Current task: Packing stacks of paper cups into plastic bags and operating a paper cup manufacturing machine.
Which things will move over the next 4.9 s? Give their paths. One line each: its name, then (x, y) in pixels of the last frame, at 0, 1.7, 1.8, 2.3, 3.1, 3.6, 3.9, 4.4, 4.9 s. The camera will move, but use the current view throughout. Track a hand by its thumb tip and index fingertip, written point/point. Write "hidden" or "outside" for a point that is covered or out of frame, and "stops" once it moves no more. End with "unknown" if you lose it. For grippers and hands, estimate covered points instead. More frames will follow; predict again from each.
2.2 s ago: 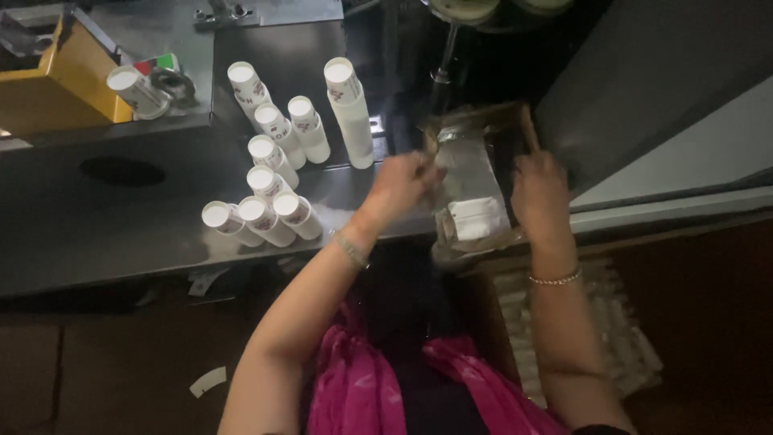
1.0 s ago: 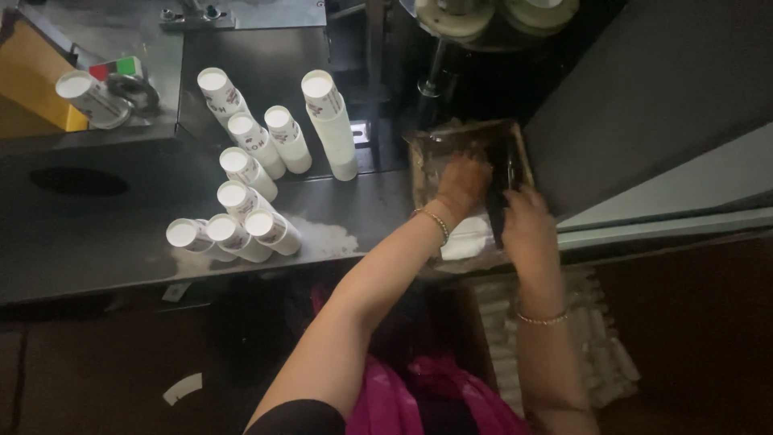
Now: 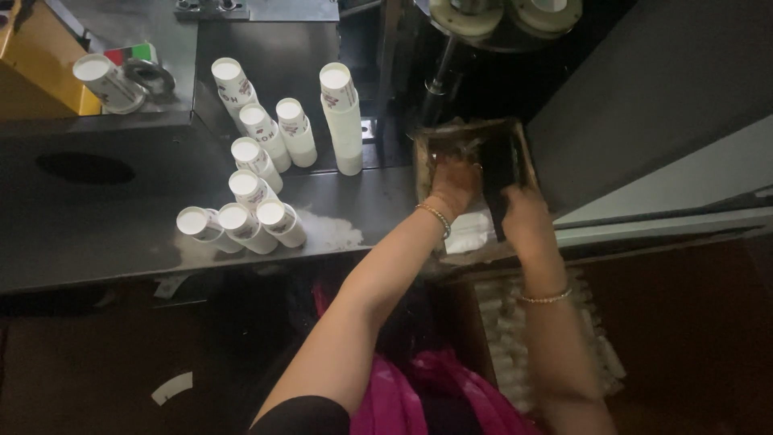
bundle of clear plastic bags: (467, 224) (493, 195) stops
long stack of paper cups: hidden outside outside (432, 19) (335, 191) (329, 203) (305, 203) (274, 206) (231, 200)
left hand: (474, 175)/(472, 174) (293, 316)/(297, 310) (291, 317)/(295, 312) (270, 276)/(283, 274) (298, 285)/(285, 266) (305, 270)/(302, 259) (286, 271)/(283, 253) (283, 268)/(276, 244) (278, 267)/(276, 244)

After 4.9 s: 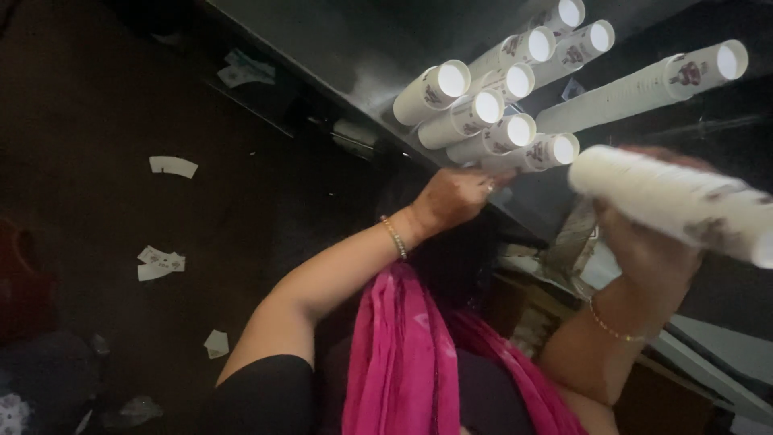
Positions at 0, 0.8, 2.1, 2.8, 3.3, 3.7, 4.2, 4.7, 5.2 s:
tall stack of paper cups: (643, 88) (643, 88) (611, 164) (553, 154) (569, 158) (602, 169) (532, 193) (531, 201) (529, 183)
long stack of paper cups: (670, 203) (553, 100) stops
left hand: (486, 184)/(515, 170) (474, 184)/(501, 166) (524, 203)/(518, 188) (470, 172)/(464, 169) (504, 168)/(492, 165) (503, 174)/(490, 181) (460, 194)/(454, 195) (486, 208)/(472, 206) (516, 208)/(498, 210)
right hand: (574, 192)/(613, 165) (521, 187)/(535, 161) (676, 166)/(674, 138) (525, 175)/(563, 142) (531, 176)/(562, 149) (549, 185)/(590, 155) (500, 207)/(527, 193) (516, 223)/(548, 198) (536, 209)/(566, 191)

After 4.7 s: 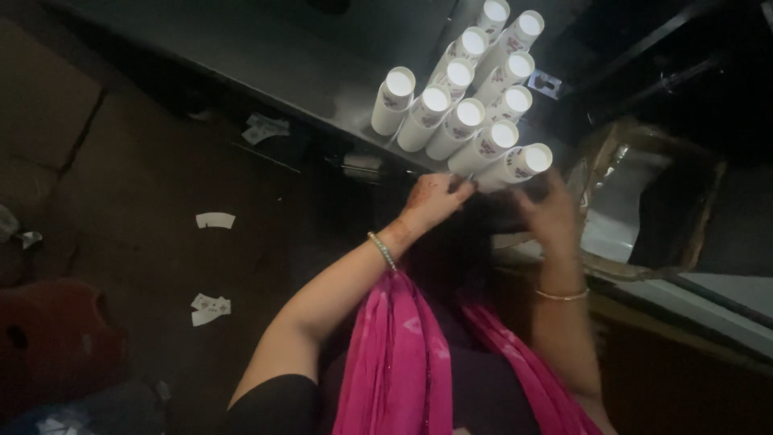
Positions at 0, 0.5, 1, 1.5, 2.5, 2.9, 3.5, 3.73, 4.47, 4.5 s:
tall stack of paper cups: (515, 168) (515, 159) (517, 164) (537, 145) stops
left hand: (474, 185)/(463, 190) (504, 179)/(490, 189) (510, 182)/(495, 198) (477, 216)/(464, 224) outside outside outside outside outside outside
right hand: (505, 192)/(532, 162) (516, 168)/(540, 144) (518, 177)/(544, 156) (574, 148)/(600, 130) outside outside outside outside outside outside

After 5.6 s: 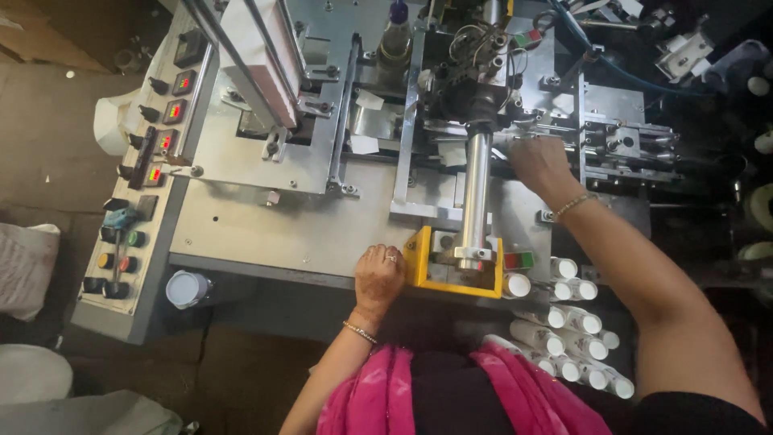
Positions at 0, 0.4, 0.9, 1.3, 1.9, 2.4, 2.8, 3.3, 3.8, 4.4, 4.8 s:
crumpled white paper cup blank: hidden (559, 174) (472, 338) (445, 361) (375, 252) stops
left hand: (396, 253)/(393, 257) (396, 252)/(393, 257) (471, 372)/(478, 337) (452, 377)/(460, 334) (370, 245)/(366, 244) stops
right hand: (518, 154)/(514, 155) (581, 215)/(596, 218) (487, 378)/(509, 372) (471, 383)/(486, 373) (509, 147)/(509, 144) (499, 150)/(505, 151) (501, 148)/(503, 142) (503, 143)/(509, 137) (506, 137)/(507, 137) (527, 169)/(528, 167) (500, 159)/(497, 151)

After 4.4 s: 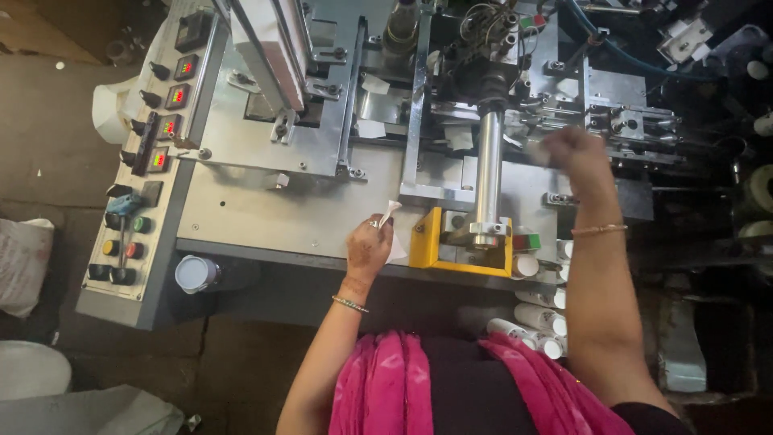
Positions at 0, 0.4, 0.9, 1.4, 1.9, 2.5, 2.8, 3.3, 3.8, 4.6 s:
crumpled white paper cup blank: (391, 230) (393, 226) (392, 227) (393, 226) (392, 227) (393, 224) (392, 226) (383, 231) (455, 300) (432, 321)
left hand: (388, 221)/(385, 223) (390, 219)/(387, 221) (389, 219)/(386, 222) (390, 217)/(387, 219) (389, 218)/(385, 219) (389, 216)/(387, 217) (390, 218)/(387, 218) (380, 221)/(374, 218) (449, 307)/(452, 288) (442, 312)/(447, 303)
right hand: (548, 141)/(549, 139) (518, 132)/(515, 125) (563, 123)/(573, 122) (560, 90)/(567, 81) (680, 31)/(692, 20) (516, 180)/(512, 174) (504, 182)/(506, 173) (517, 176)/(520, 172) (467, 324)/(466, 313) (513, 233)/(517, 239)

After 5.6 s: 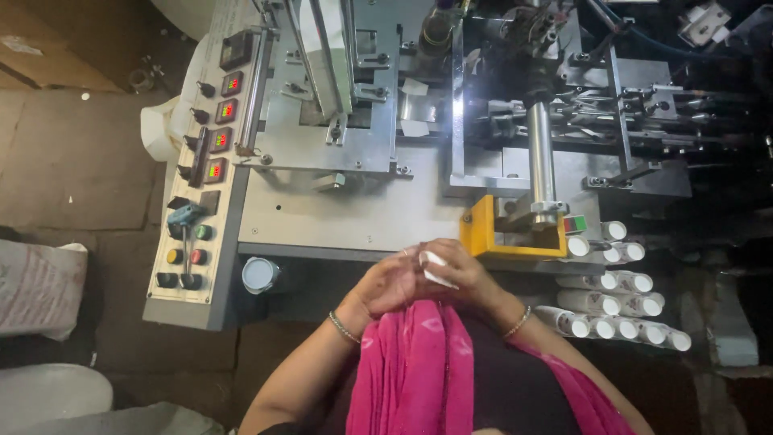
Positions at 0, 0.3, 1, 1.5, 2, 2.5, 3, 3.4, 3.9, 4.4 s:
clear oil bottle with purple cap: (438, 27) (438, 27) (452, 26) (447, 110) (438, 159) (438, 146) (437, 147) (443, 26) (447, 46) (455, 32)
left hand: (416, 259)/(434, 253) (418, 225)/(425, 226) (457, 24)/(448, 25) (457, 91)/(451, 86) (449, 123)/(459, 132) (450, 112)/(457, 115) (449, 110)/(459, 113) (458, 36)/(446, 17) (449, 36)/(447, 25) (430, 127)/(425, 116)
right hand: (424, 293)/(421, 272) (432, 266)/(422, 250) (434, 275)/(423, 260) (436, 273)/(426, 259) (443, 275)/(428, 262) (444, 276)/(428, 262) (441, 276)/(432, 261) (439, 279)/(433, 266) (441, 283)/(433, 268) (439, 270)/(428, 257)

